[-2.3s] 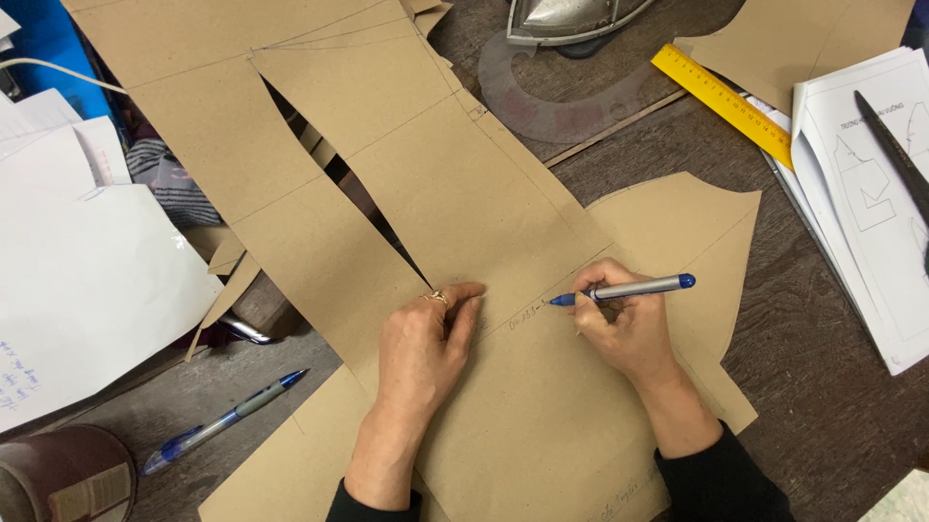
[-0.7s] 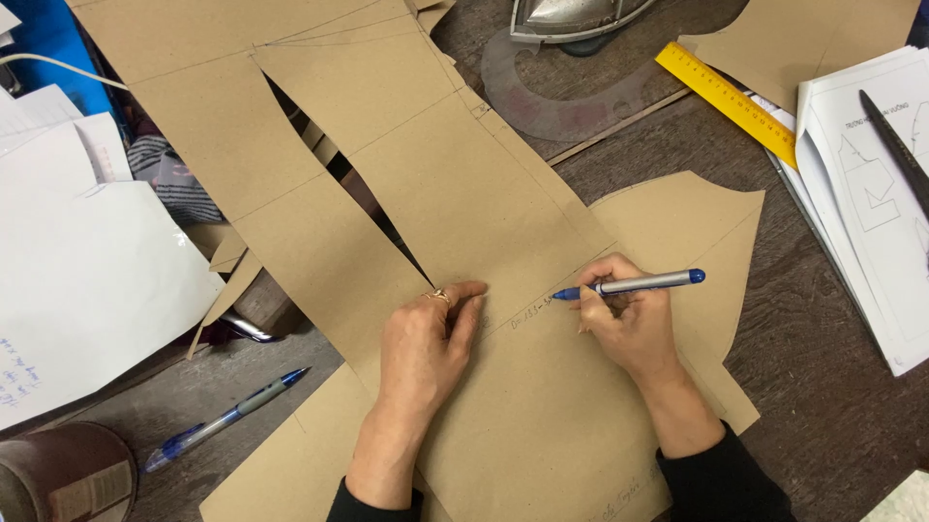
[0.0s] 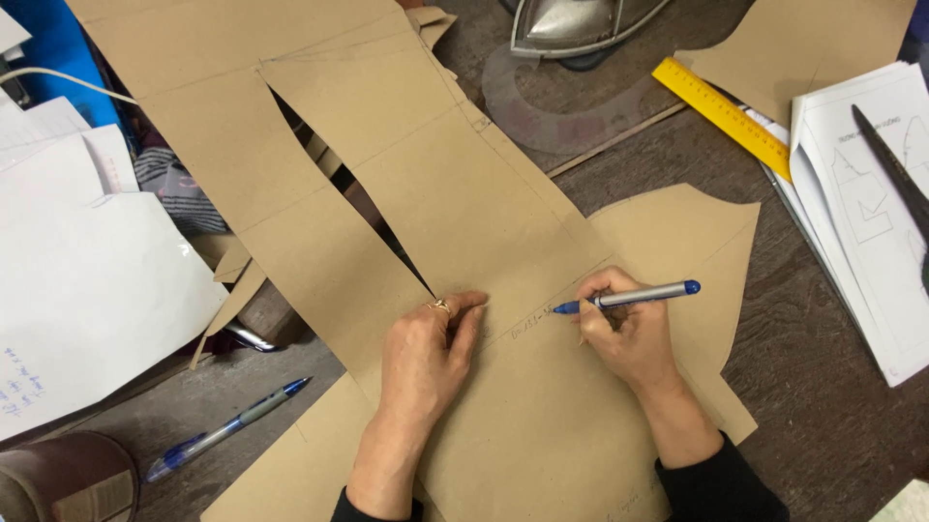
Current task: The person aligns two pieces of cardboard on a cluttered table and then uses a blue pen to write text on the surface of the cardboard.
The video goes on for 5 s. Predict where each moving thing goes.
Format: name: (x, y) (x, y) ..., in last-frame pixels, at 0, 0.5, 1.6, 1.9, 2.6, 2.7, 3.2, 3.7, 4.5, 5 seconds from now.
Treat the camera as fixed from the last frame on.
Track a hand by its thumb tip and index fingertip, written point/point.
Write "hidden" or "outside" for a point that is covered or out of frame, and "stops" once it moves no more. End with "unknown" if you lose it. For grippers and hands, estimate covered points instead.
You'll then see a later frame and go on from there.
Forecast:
right hand: (577, 305)/(576, 303) (589, 281)/(587, 272) (578, 295)/(578, 284) (580, 295)/(579, 283) (585, 298)/(583, 293) stops

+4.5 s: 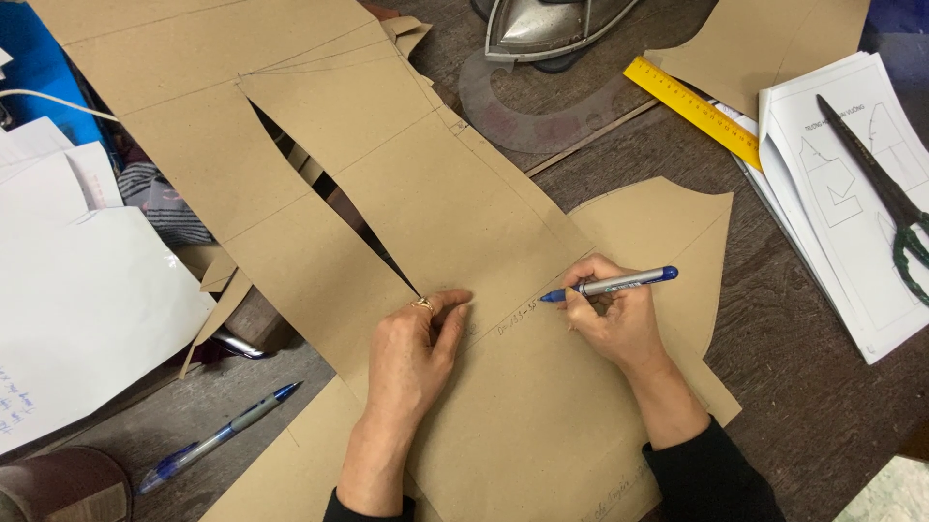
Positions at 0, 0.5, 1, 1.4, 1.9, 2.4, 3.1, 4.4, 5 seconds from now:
silver pen with blue grip and end cap: (610, 286) (611, 284) (611, 284) (612, 283) (613, 281) (616, 280) (620, 276) stops
right hand: (567, 296)/(565, 292) (568, 294)/(565, 290) (566, 297)/(565, 294) (565, 294)/(564, 291) (568, 291)/(567, 289) (570, 292)/(570, 287) (573, 287)/(573, 284) stops

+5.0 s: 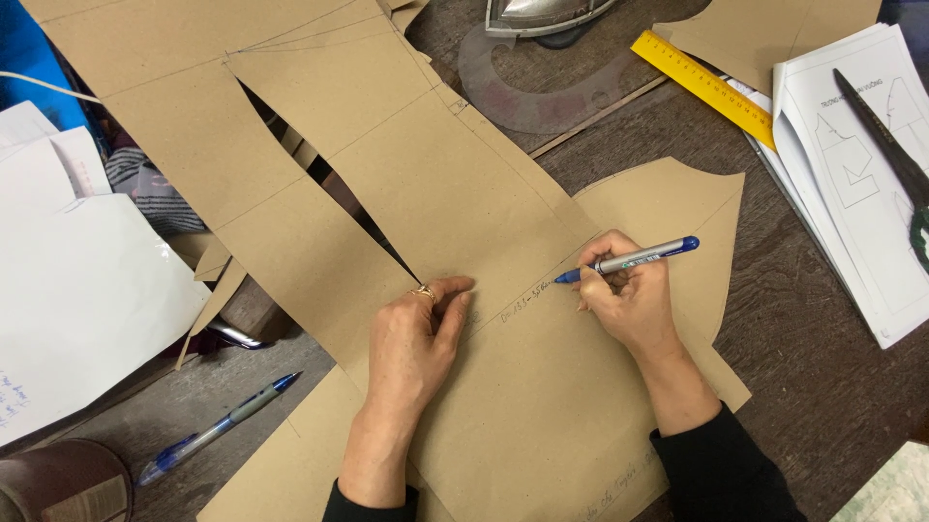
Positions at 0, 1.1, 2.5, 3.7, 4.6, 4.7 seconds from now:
silver pen with blue grip and end cap: (627, 261) (629, 261) (628, 258) (631, 254) (634, 277) (626, 284)

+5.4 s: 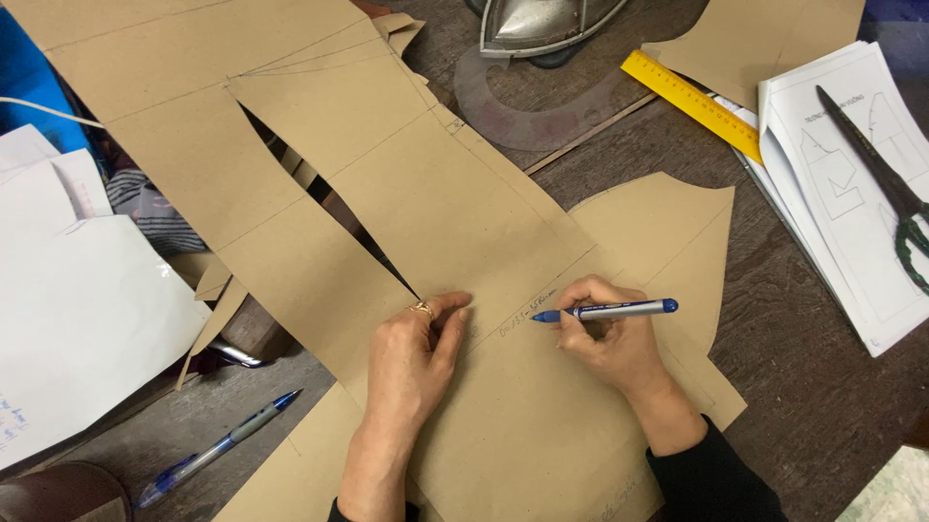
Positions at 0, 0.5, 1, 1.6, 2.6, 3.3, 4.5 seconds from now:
silver pen with blue grip and end cap: (605, 310) (604, 307) (619, 298) (609, 302) (610, 301) (614, 295) (626, 290)
right hand: (561, 320)/(563, 316) (559, 316)/(560, 314) (569, 308)/(569, 303) (565, 310)/(566, 307) (564, 308)/(563, 309) (562, 308)/(563, 304) (579, 300)/(578, 295)

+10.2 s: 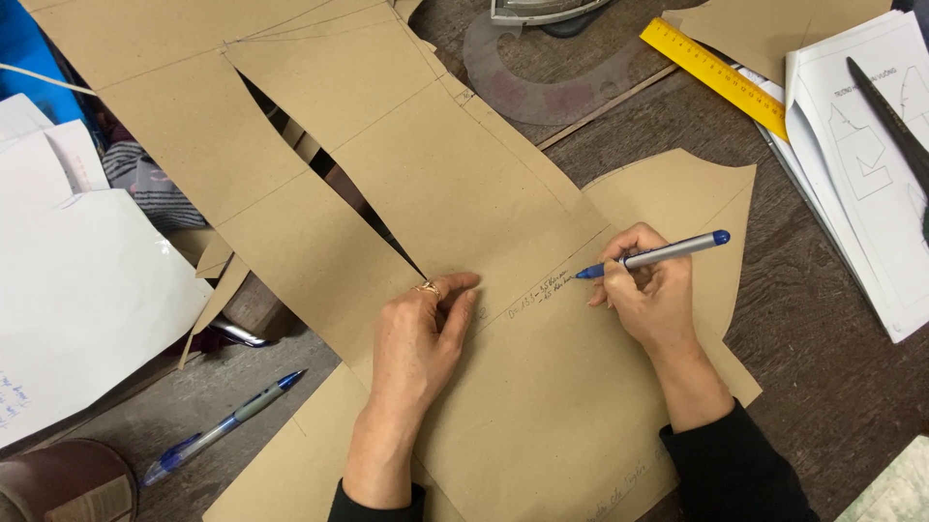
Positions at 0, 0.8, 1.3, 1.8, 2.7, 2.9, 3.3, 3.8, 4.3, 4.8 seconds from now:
silver pen with blue grip and end cap: (653, 255) (647, 263) (651, 253) (652, 254) (659, 241) (655, 239) (661, 236) (658, 236) stops
left hand: (470, 294)/(479, 282) (472, 294)/(479, 281) (469, 298)/(476, 285) (469, 304)/(479, 290) (491, 320)/(513, 301) (489, 324)/(518, 306) (497, 321)/(521, 308) stops
right hand: (604, 265)/(604, 267) (598, 272)/(598, 269) (604, 261)/(603, 255) (605, 260)/(605, 256) (614, 241)/(609, 243) (608, 239)/(607, 235) (614, 240)/(612, 239) (607, 243)/(608, 238) (606, 246)/(607, 246) (608, 249)/(607, 247)

